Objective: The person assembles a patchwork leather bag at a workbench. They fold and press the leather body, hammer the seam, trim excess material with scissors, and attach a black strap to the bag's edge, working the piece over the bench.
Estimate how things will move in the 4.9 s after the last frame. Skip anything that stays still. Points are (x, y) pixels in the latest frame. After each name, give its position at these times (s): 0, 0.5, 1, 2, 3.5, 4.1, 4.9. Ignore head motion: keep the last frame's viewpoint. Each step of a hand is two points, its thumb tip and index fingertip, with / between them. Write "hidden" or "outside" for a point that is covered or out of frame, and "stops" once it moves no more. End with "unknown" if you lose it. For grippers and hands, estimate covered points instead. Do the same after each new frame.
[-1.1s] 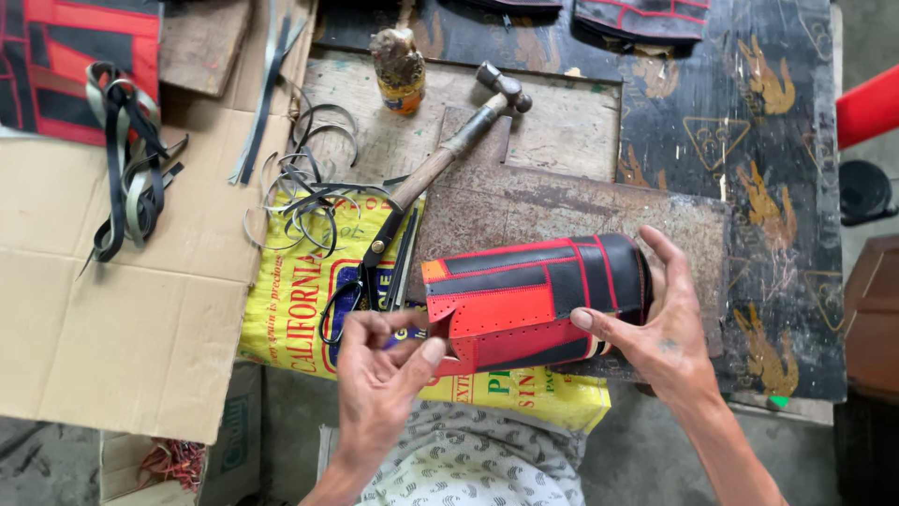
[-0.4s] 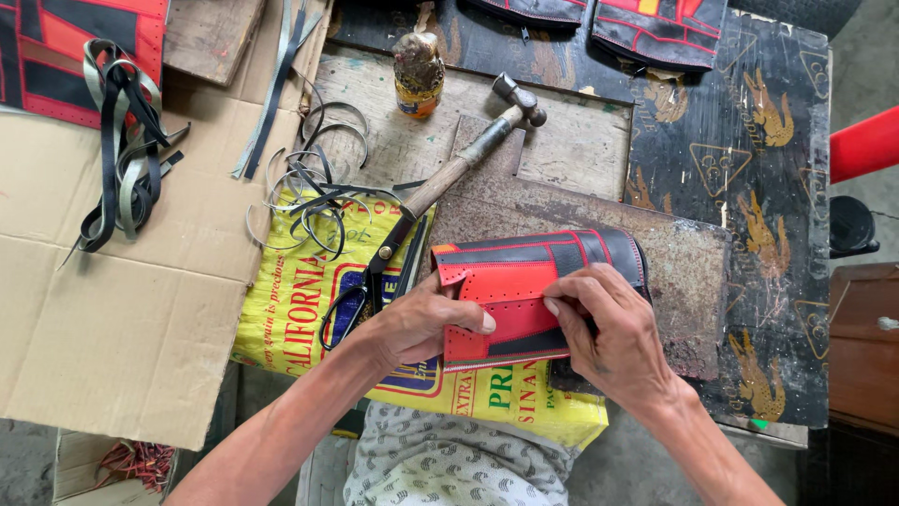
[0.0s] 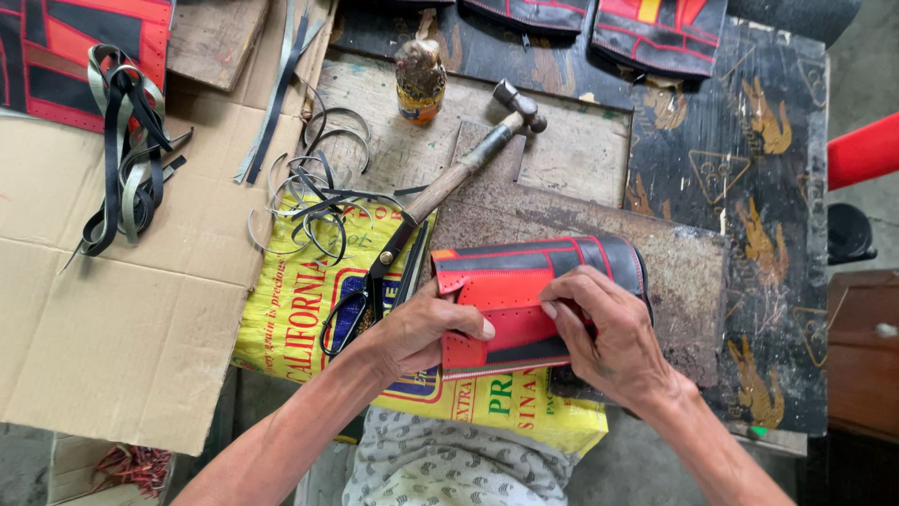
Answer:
red and black patchwork leather bag body: (538, 302) (544, 310) (600, 217) (492, 210) stops
thin curled black leather strip: (344, 129) (344, 129) (344, 129) (327, 128) (354, 150) (361, 161) (356, 176)
left hand: (491, 330)/(516, 286) (510, 328)/(520, 291) (549, 319)/(567, 298) (318, 224)/(316, 177) (281, 130)/(271, 125) (341, 107)/(340, 99) (314, 160)/(296, 130)
right hand: (556, 304)/(548, 292) (645, 271)/(651, 246) (718, 231)/(714, 199) (362, 135)/(346, 108) (387, 130)/(383, 129) (368, 135)/(373, 130) (419, 82)/(382, 102)

